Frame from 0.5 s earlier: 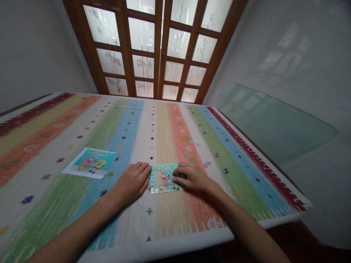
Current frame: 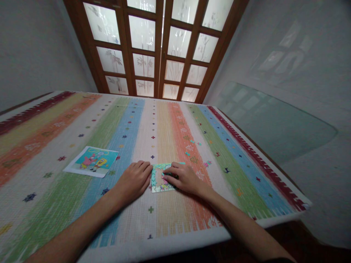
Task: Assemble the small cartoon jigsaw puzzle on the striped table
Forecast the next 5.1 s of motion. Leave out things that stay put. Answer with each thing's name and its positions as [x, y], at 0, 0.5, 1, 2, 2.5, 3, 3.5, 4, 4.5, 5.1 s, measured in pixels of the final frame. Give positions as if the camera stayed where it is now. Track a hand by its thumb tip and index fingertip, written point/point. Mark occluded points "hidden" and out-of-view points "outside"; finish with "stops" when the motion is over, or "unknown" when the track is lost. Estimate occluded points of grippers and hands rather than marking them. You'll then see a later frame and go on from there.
right hand: [164, 178]/[164, 176] [170, 180]/[163, 179] [169, 180]/[161, 180] [169, 178]/[161, 175] [168, 180]/[162, 178] [168, 177]/[162, 172] [169, 180]/[161, 177] [172, 172]/[171, 174] [203, 148]/[201, 145] [201, 149]/[201, 150]

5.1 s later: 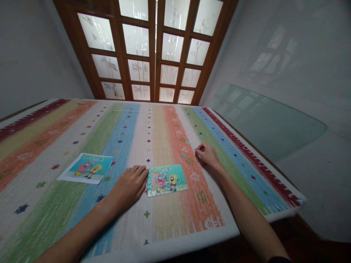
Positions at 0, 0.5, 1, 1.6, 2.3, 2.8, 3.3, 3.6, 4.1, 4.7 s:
light teal puzzle piece: [196, 150] [175, 168] [171, 176] [169, 178] [169, 175] [163, 175] [158, 174] stops
left hand: [145, 179]/[149, 177] [146, 179]/[149, 177] [145, 179]/[148, 177] [146, 179]/[149, 176] [145, 179]/[149, 176] [145, 179]/[149, 175] [146, 183]/[157, 176] stops
right hand: [197, 150]/[197, 151] [175, 170]/[176, 168] [171, 185]/[169, 177] [168, 181]/[173, 178] [170, 179]/[170, 178] [169, 179]/[163, 176] [167, 180]/[158, 175] [166, 180]/[158, 175] [166, 180]/[158, 175] [204, 163]/[199, 162]

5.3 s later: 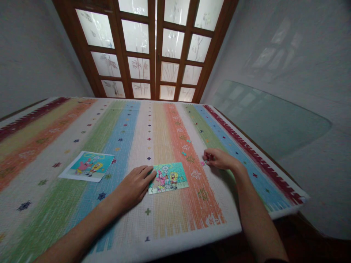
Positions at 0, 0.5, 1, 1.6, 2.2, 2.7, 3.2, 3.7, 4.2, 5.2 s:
pink and blue puzzle piece: [205, 158] [166, 179] [166, 178] [156, 179] [155, 179] [155, 179] [156, 178] stops
left hand: [147, 182]/[158, 174] [148, 181]/[158, 174] [148, 182]/[157, 173] [149, 180]/[156, 174] [144, 180]/[153, 180] [144, 184]/[154, 181] [148, 185]/[156, 183] [149, 193]/[155, 183] [150, 193]/[155, 184] [149, 192]/[156, 169]
right hand: [208, 163]/[207, 163] [167, 179]/[167, 180] [174, 180]/[167, 183] [168, 180]/[157, 181] [169, 180]/[155, 180] [168, 181]/[155, 181] [166, 181]/[158, 180] [179, 170]/[179, 173] [199, 163]/[200, 164] [202, 164]/[203, 165]

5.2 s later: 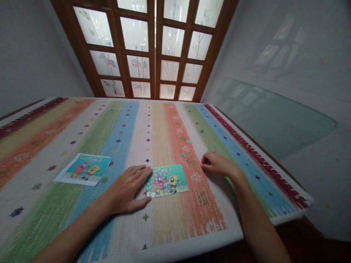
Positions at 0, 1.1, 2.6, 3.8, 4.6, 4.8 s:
pink puzzle piece: [201, 164] [201, 164] [193, 162] [170, 170] [160, 181] [159, 182]
left hand: [147, 196]/[155, 172] [148, 196]/[156, 173] [148, 196]/[155, 174] [148, 196]/[154, 175] [149, 196]/[157, 177] [149, 197]/[159, 185]
right hand: [203, 165]/[204, 167] [202, 165]/[202, 165] [195, 163]/[194, 165] [173, 173]/[169, 171] [165, 185]/[159, 183] [166, 185]/[160, 184]

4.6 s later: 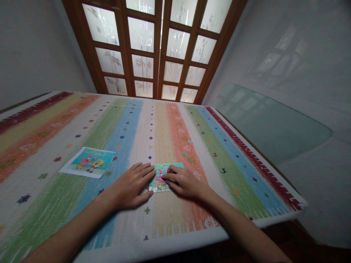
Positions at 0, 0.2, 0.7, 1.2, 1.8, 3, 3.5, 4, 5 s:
left hand: [151, 191]/[159, 174] [151, 191]/[161, 181] [152, 192]/[161, 185] [151, 191]/[161, 186] [152, 192]/[162, 186] [149, 190]/[156, 168] [150, 189]/[156, 166] [149, 190]/[157, 167] [149, 192]/[155, 174]
right hand: [167, 181]/[161, 180] [168, 182]/[162, 181] [168, 186]/[160, 185] [168, 187]/[160, 186] [168, 187]/[160, 187] [177, 194]/[169, 171] [177, 193]/[169, 171] [175, 190]/[170, 172] [187, 151]/[185, 147]

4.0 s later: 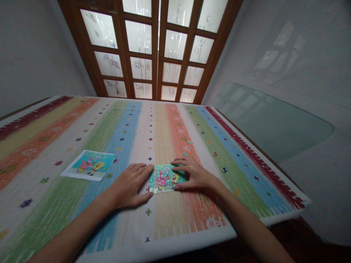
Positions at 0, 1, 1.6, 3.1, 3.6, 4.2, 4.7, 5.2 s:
turquoise puzzle piece: [190, 142] [189, 144] [189, 144] [176, 162] [173, 167] [169, 169] [165, 170] [158, 172]
left hand: [150, 191]/[157, 168] [150, 193]/[155, 175] stops
right hand: [176, 191]/[170, 173] [187, 151]/[185, 147] [188, 150]/[186, 147] [177, 162]/[175, 162] [174, 171]/[171, 169] [172, 173]/[169, 172] [173, 176]/[164, 176] [165, 183]/[157, 178]

